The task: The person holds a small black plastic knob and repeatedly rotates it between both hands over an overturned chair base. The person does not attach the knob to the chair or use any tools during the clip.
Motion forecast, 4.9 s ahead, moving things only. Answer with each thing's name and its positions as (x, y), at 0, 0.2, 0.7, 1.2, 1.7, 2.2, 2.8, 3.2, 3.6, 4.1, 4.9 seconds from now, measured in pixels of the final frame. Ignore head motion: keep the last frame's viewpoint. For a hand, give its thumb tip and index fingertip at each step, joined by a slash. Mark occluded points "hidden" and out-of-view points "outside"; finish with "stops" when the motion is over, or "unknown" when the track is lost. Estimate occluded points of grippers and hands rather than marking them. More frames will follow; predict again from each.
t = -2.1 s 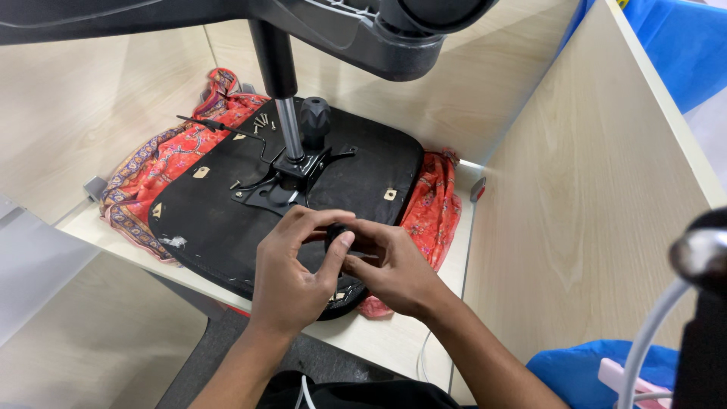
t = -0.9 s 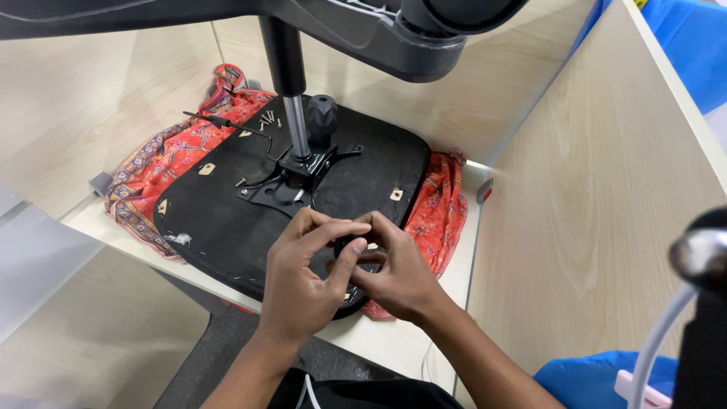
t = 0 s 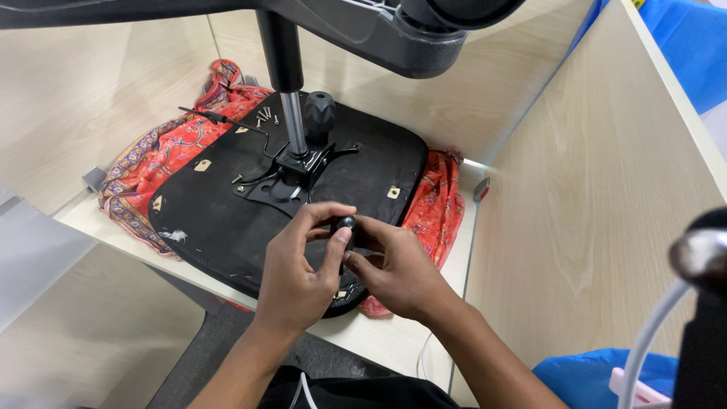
small black rounded knob handle: (344, 232) (339, 241) (349, 238) (349, 236) (344, 249) (341, 240) (340, 230) (342, 239) (345, 247) (351, 251) (345, 246)
left hand: (348, 230)/(351, 209) (354, 239)/(348, 222) (350, 229)/(358, 218) (354, 232)/(360, 215) (359, 248)/(355, 229) (344, 241)/(356, 221) (333, 230)/(346, 211) (349, 251)/(350, 218) (362, 256)/(360, 234) (345, 251)/(355, 236) (344, 251)/(343, 225)
right hand: (342, 256)/(338, 221) (339, 259)/(343, 239) (342, 252)/(338, 213) (344, 254)/(332, 224) (342, 267)/(342, 244) (339, 255)/(347, 225) (336, 247)/(339, 208) (340, 259)/(326, 221) (338, 267)/(334, 227) (339, 273)/(342, 228) (339, 263)/(333, 225)

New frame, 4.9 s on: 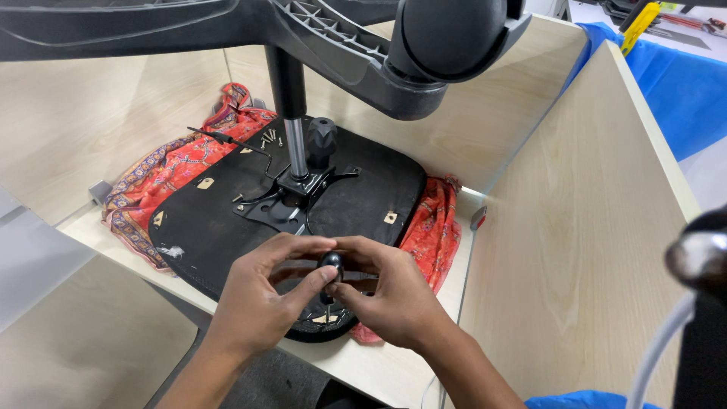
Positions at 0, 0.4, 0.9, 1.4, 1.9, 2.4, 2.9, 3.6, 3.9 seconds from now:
right hand: (323, 286)/(321, 247) (328, 291)/(324, 254) (332, 287)/(325, 247) (323, 280)/(330, 244) (327, 284)/(340, 254) (326, 283)/(333, 252) (324, 279)/(329, 245) (326, 287)/(327, 255) (325, 279)/(332, 250)

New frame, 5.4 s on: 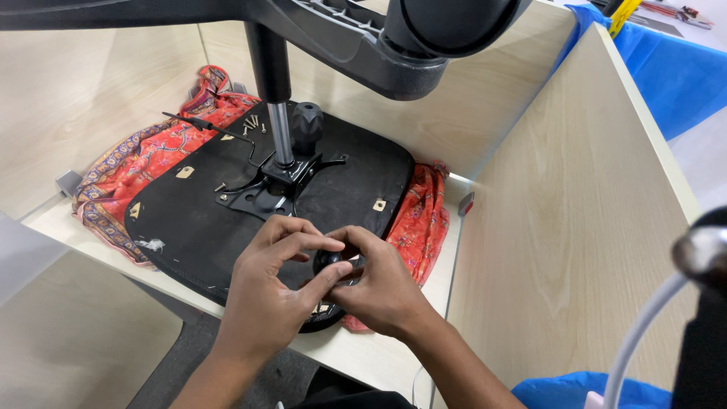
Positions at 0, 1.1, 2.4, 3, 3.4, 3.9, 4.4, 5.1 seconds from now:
left hand: (345, 267)/(339, 240) (326, 258)/(336, 225) (332, 258)/(341, 234) (335, 264)/(336, 245) (324, 254)/(329, 233) (333, 261)/(331, 234) (340, 265)/(338, 236) (317, 259)/(330, 234)
right hand: (324, 285)/(323, 246) (319, 264)/(325, 236) (325, 265)/(316, 241) (320, 277)/(320, 238) (319, 272)/(320, 242) (318, 272)/(323, 252) (327, 277)/(330, 255) (320, 275)/(322, 242)

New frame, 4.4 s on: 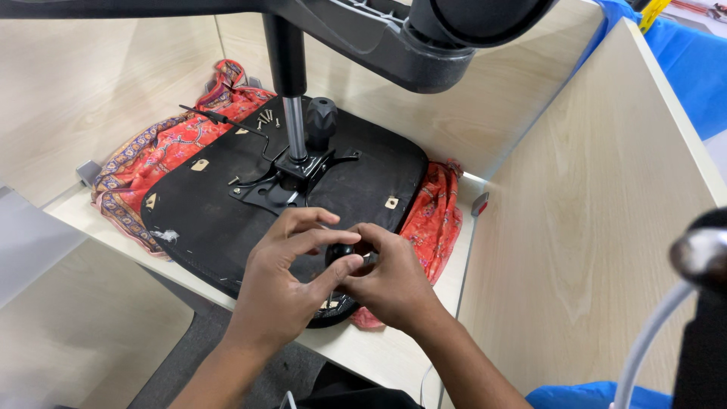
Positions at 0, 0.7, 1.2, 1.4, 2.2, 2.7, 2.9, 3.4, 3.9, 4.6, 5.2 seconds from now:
left hand: (353, 262)/(351, 232) (330, 255)/(344, 230) (345, 258)/(346, 237) (349, 255)/(350, 229) (350, 263)/(351, 241) (347, 255)/(355, 231) (360, 267)/(354, 241) (357, 266)/(359, 240) (357, 259)/(356, 233) (341, 248)/(347, 229) (347, 254)/(350, 234)
right hand: (339, 273)/(342, 252) (332, 271)/(334, 238) (335, 270)/(341, 245) (334, 264)/(336, 240) (334, 272)/(332, 247) (339, 270)/(330, 237) (340, 275)/(337, 245) (341, 271)/(339, 245) (341, 271)/(345, 250) (333, 272)/(338, 245) (339, 270)/(336, 235)

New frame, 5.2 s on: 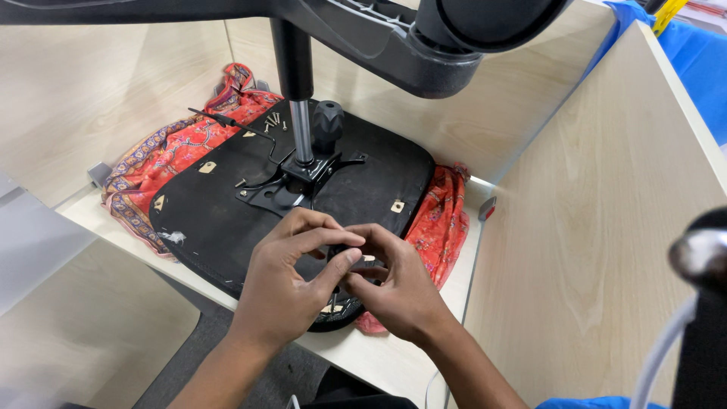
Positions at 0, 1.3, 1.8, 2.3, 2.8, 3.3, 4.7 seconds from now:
left hand: (351, 257)/(354, 237) (348, 265)/(358, 243) (339, 255)/(350, 226) (346, 253)/(362, 237) (358, 269)/(354, 242) (359, 263)/(355, 237) (339, 256)/(341, 229)
right hand: (342, 273)/(339, 238) (342, 278)/(343, 241) (339, 273)/(344, 237) (339, 272)/(354, 244) (341, 275)/(348, 252) (339, 276)/(344, 253) (336, 275)/(351, 252)

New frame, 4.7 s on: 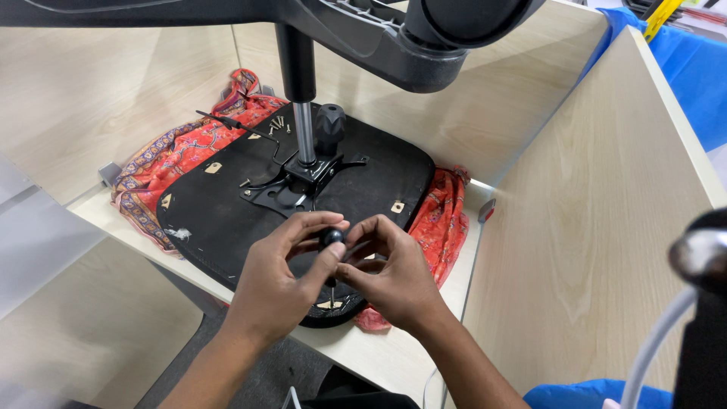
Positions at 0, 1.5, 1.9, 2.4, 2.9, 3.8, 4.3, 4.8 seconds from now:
left hand: (336, 248)/(339, 222) (345, 253)/(343, 238) (358, 259)/(356, 241) (348, 257)/(336, 234) (346, 257)/(338, 229) (332, 245)/(335, 221) (333, 252)/(341, 231) (346, 259)/(339, 240)
right hand: (334, 267)/(350, 246) (328, 270)/(333, 240) (338, 272)/(331, 242) (337, 270)/(330, 234) (335, 262)/(331, 239) (329, 268)/(330, 235) (332, 272)/(334, 240) (333, 272)/(338, 249)

